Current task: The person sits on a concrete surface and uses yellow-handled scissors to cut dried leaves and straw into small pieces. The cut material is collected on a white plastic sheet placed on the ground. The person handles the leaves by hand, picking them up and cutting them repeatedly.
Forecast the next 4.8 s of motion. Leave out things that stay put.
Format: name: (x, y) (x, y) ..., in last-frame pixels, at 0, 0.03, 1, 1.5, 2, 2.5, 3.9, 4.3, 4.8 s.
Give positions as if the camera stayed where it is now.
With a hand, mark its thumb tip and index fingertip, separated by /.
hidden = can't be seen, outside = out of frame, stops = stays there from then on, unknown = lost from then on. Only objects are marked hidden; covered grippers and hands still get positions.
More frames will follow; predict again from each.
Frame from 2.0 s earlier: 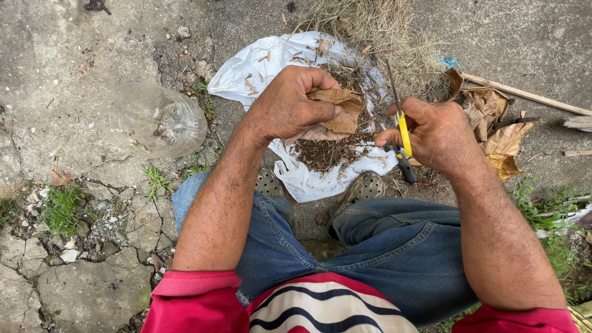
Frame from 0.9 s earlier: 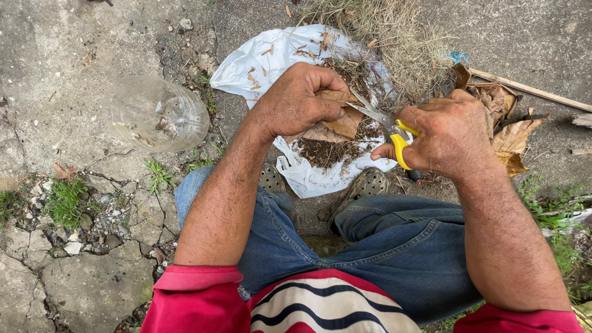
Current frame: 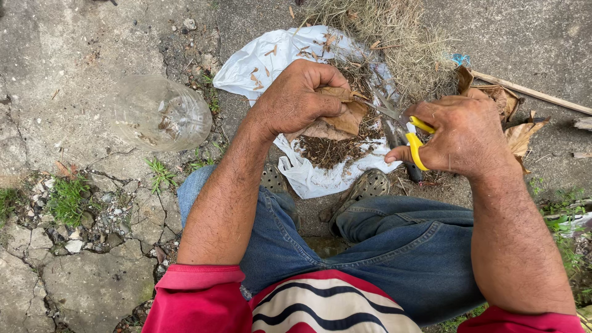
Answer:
yellow-handled scissors: (402, 123) (404, 123) (396, 127) (397, 127) (397, 128) (391, 129) (396, 126) (390, 127) (390, 122)
left hand: (340, 109)/(343, 100) (340, 110)/(344, 100) (345, 114)/(347, 108) (347, 114)/(347, 107) (343, 115)/(346, 108) (346, 119)/(345, 114) (350, 109)/(348, 97) (350, 113)/(350, 107) (351, 112)/(345, 104)
right hand: (387, 165)/(416, 123) (387, 167)/(413, 123) (383, 172)/(406, 123) (385, 169)/(409, 122) (386, 162)/(412, 132) (375, 164)/(404, 131) (381, 161)/(407, 134) (374, 155)/(406, 130) (374, 143)/(411, 135)

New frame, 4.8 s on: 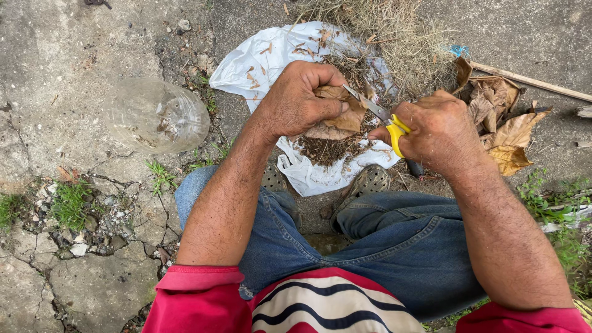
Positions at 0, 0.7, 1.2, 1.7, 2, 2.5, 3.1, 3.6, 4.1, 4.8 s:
folded bunch of dried brown leaves: (339, 111) (350, 101) (350, 102) (346, 99) (350, 105) (346, 102) (349, 108) (349, 103) (350, 114) (347, 118)
left hand: (345, 108)/(339, 101) (353, 93)/(347, 87) (352, 95)/(350, 84) (348, 93)/(346, 82) (353, 100)/(351, 90) (350, 96)/(348, 86) (355, 102)/(350, 95) (355, 98)/(351, 88) (353, 108)/(342, 101) (354, 116)/(346, 107)
right hand: (370, 139)/(407, 130) (371, 153)/(401, 123) (373, 154)/(401, 125) (376, 160)/(406, 128) (376, 165)/(405, 131) (371, 154)/(406, 137) (367, 147)/(403, 132) (382, 166)/(412, 135) (374, 154)/(412, 137) (372, 150)/(405, 136)

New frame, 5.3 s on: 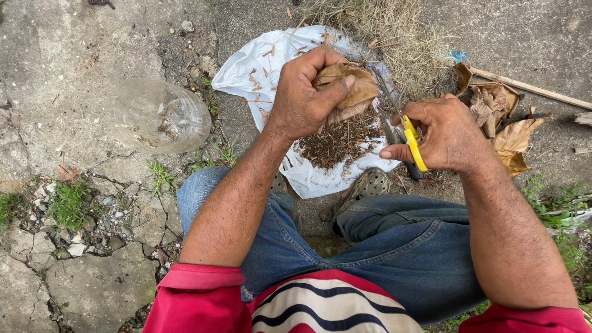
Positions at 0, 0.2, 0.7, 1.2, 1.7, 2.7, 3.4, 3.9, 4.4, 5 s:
yellow-handled scissors: (401, 114) (394, 118) (388, 115) (385, 114) (398, 120) (389, 127) (404, 109) (409, 101) (396, 109) (394, 117)
folded bunch of dried brown leaves: (348, 90) (351, 93) (350, 89) (355, 98) (358, 102) (354, 125) (353, 101) (357, 86) (346, 77) (350, 89)
left hand: (349, 81)/(344, 75) (354, 87)/(349, 75) (351, 81)/(348, 76) (358, 90)/(354, 83) (359, 98)/(355, 87) (360, 121)/(357, 111) (349, 96)/(348, 85) (365, 84)/(350, 72) (352, 72)/(337, 63) (360, 79)/(344, 69)
right hand: (383, 159)/(400, 127) (377, 159)/(396, 134) (366, 142)/(403, 133) (364, 138)/(400, 132) (379, 155)/(406, 132) (378, 152)/(401, 135) (382, 137)/(407, 110) (387, 128)/(404, 111) (376, 138)/(391, 125) (374, 158)/(387, 129)

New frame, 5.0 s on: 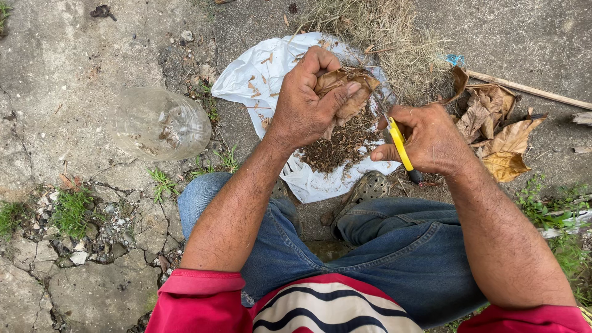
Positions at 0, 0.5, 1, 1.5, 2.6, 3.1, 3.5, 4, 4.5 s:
folded bunch of dried brown leaves: (346, 95) (347, 98) (350, 109) (350, 112) (350, 123) (351, 111) (351, 112) (351, 115) (351, 108)
left hand: (355, 86)/(340, 76) (354, 88)/(340, 78) (362, 102)/(349, 91) (365, 108)/(350, 94) (366, 120)/(347, 92) (362, 103)/(358, 80) (358, 103)/(351, 99) (358, 105)/(352, 103) (359, 97)/(352, 94)
right hand: (371, 161)/(384, 133) (369, 149)/(390, 138) (367, 149)/(392, 139) (373, 166)/(386, 136) (375, 165)/(404, 144) (370, 149)/(403, 144) (371, 162)/(399, 142) (368, 144)/(402, 140) (376, 162)/(403, 141)

